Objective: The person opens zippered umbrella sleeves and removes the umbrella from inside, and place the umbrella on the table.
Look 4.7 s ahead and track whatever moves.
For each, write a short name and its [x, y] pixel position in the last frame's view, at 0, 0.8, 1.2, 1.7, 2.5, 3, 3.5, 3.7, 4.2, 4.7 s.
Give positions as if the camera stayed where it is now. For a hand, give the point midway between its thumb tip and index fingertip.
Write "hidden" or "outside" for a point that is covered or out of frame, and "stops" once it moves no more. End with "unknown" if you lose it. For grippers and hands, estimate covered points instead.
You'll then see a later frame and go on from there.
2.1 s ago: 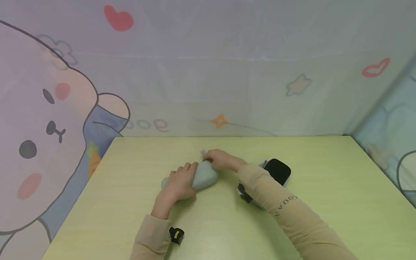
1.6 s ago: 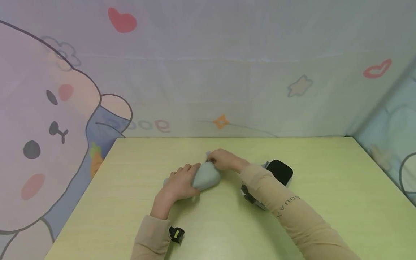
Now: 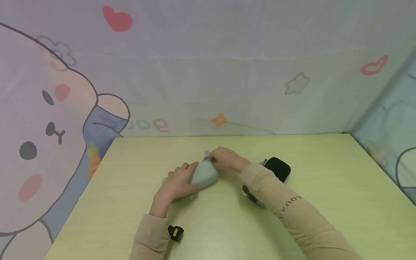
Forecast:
right hand: [212, 161] [214, 162] [215, 163] [215, 163] [217, 165] [217, 165] stops

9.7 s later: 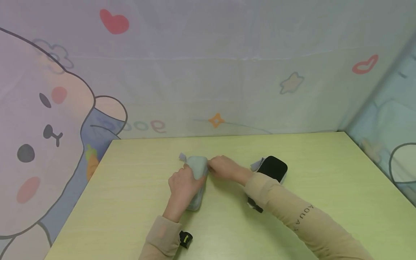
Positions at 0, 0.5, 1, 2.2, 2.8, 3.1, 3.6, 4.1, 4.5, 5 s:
left hand: [195, 171] [195, 171] [197, 172] [197, 188] [198, 187] [199, 187] [200, 186] stops
right hand: [210, 168] [211, 169] [212, 169] [213, 171] [212, 171] [212, 171] [212, 172] [212, 174] [211, 176] [212, 177]

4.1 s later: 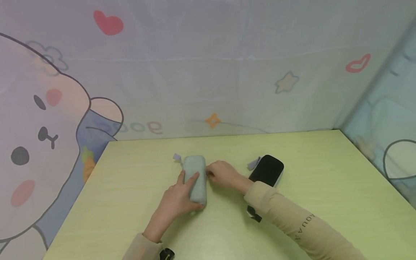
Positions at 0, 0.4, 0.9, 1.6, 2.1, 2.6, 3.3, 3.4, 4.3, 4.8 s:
right hand: [209, 174] [209, 175] [209, 177] [207, 178] [208, 179] [208, 182] [209, 185] [209, 186] [212, 189] [213, 191]

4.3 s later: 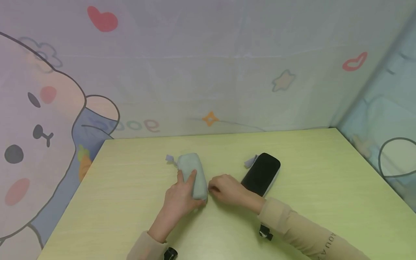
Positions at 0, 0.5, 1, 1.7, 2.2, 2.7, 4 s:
left hand: [199, 183] [199, 182] [200, 181] [200, 180] [194, 174] stops
right hand: [209, 187] [210, 189] [212, 190] [212, 191] [211, 191] [211, 192] [216, 191]

